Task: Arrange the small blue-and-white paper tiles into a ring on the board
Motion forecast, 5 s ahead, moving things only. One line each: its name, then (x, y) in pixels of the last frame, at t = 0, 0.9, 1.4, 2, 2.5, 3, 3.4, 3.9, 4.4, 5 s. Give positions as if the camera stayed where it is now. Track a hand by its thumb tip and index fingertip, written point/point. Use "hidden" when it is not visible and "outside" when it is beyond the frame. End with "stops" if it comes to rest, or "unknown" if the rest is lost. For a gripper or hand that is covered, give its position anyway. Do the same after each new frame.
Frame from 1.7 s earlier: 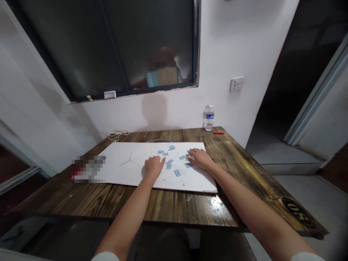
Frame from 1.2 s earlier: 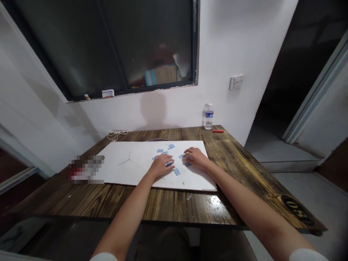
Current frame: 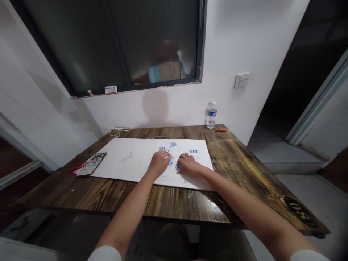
blue-and-white paper tile: (178, 167) (179, 160) (177, 159) (170, 150) (163, 148) (164, 148) (163, 148) (164, 148) (172, 153) (176, 157)
left hand: (170, 156)/(172, 158) (176, 158)/(177, 160) (178, 161)/(177, 162) (170, 153)/(170, 154) (164, 149)/(164, 151) (164, 150)/(164, 151) (164, 150)/(164, 151) (165, 150)/(165, 152) (172, 154)/(171, 156) (176, 159)/(175, 161)
right hand: (177, 173)/(177, 166) (178, 160)/(180, 160) (177, 158)/(178, 161) (178, 166)/(174, 163) (179, 166)/(178, 167) unknown

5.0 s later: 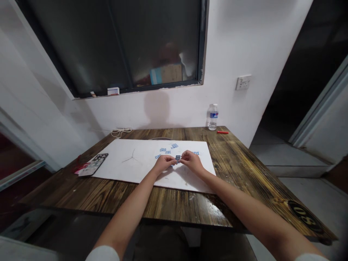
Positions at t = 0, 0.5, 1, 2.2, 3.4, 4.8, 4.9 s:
blue-and-white paper tile: (178, 158) (173, 154) (170, 152) (168, 152) (168, 152) (175, 156) (175, 156)
blue-and-white paper tile: hidden hidden hidden hidden (182, 165) (179, 157) (178, 157)
left hand: (178, 161)/(177, 163) (174, 155)/(172, 157) (171, 153)/(169, 154) (169, 153)/(168, 155) (169, 153)/(168, 155) (175, 157)/(175, 160) (175, 158)/(175, 160)
right hand: (179, 160)/(183, 158) (180, 166)/(181, 164) (184, 170)/(186, 169) (185, 169)/(184, 169) (186, 165)/(184, 166) (179, 156)/(181, 158) (179, 156)/(181, 159)

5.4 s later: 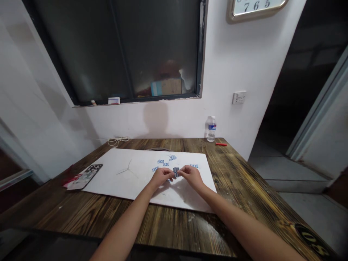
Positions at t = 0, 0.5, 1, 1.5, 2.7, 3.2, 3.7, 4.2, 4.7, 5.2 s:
blue-and-white paper tile: (176, 172) (175, 172) (170, 166) (168, 164) (167, 165) (167, 164) (167, 165) (169, 166) (174, 170) (175, 170)
blue-and-white paper tile: (191, 173) (191, 173) (191, 173) (191, 173) (191, 173) (189, 172) (189, 171) (180, 166) (177, 169) (178, 171)
left hand: (175, 174)/(175, 176) (176, 174)/(175, 177) (172, 168)/(170, 170) (170, 166)/(168, 168) (169, 166)/(167, 169) (169, 167)/(167, 169) (169, 166)/(167, 169) (172, 168)/(170, 170) (175, 172)/(173, 175) (176, 172)/(173, 176)
right hand: (178, 171)/(180, 174) (177, 172)/(179, 175) (192, 160)/(192, 162) (190, 173)/(193, 170) (191, 174)/(192, 173) (191, 174)/(192, 172) (187, 170)/(189, 170) (180, 167)/(182, 168) (176, 172)/(179, 174) (177, 173)/(180, 176)

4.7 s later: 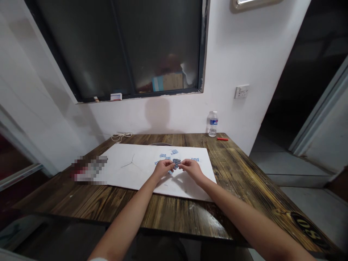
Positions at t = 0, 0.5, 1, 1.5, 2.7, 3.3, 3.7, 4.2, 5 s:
right hand: (177, 164)/(180, 167) (178, 165)/(181, 169) (176, 167)/(180, 172) (182, 159)/(183, 165) (196, 161)/(197, 160) (197, 159)/(199, 161) (198, 159)/(198, 159) (199, 161)/(196, 161) (196, 162)/(193, 160)

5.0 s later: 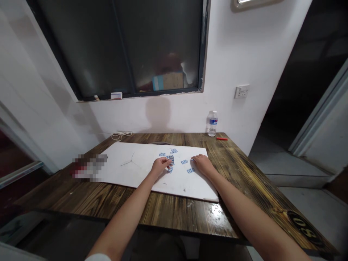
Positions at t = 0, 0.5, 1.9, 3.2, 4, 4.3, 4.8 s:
blue-and-white paper tile: (192, 159) (193, 159) (182, 159) (175, 161) hidden hidden hidden
right hand: (195, 161)/(192, 159) (196, 161)/(192, 159) (183, 159)/(181, 160) (178, 168)/(174, 165) (180, 165)/(177, 165) (188, 161)/(188, 161) (192, 172)/(189, 169)

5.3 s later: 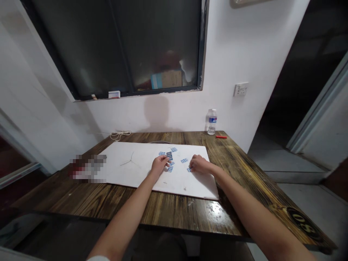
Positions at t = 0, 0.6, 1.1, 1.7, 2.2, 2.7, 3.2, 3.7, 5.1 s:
blue-and-white paper tile: (169, 155) (169, 155) (169, 155) (170, 156) (173, 158) (176, 159) (177, 161) (171, 156) (171, 156)
blue-and-white paper tile: (189, 170) (189, 169) (189, 168) (186, 165) (178, 163) (177, 163) (177, 162) hidden hidden
left hand: (171, 158)/(169, 159) (171, 158)/(169, 159) (171, 158)/(169, 159) (171, 158)/(170, 160) (175, 160)/(173, 163) (177, 163)/(176, 166) (178, 165)/(175, 167) (173, 159)/(171, 161) (173, 159)/(170, 161)
right hand: (192, 170)/(190, 168) (192, 170)/(190, 168) (192, 170)/(191, 167) (188, 164)/(186, 164) (179, 162)/(180, 163) (178, 161)/(182, 164) (177, 162)/(181, 165) (187, 156)/(185, 155) (187, 168)/(187, 166)

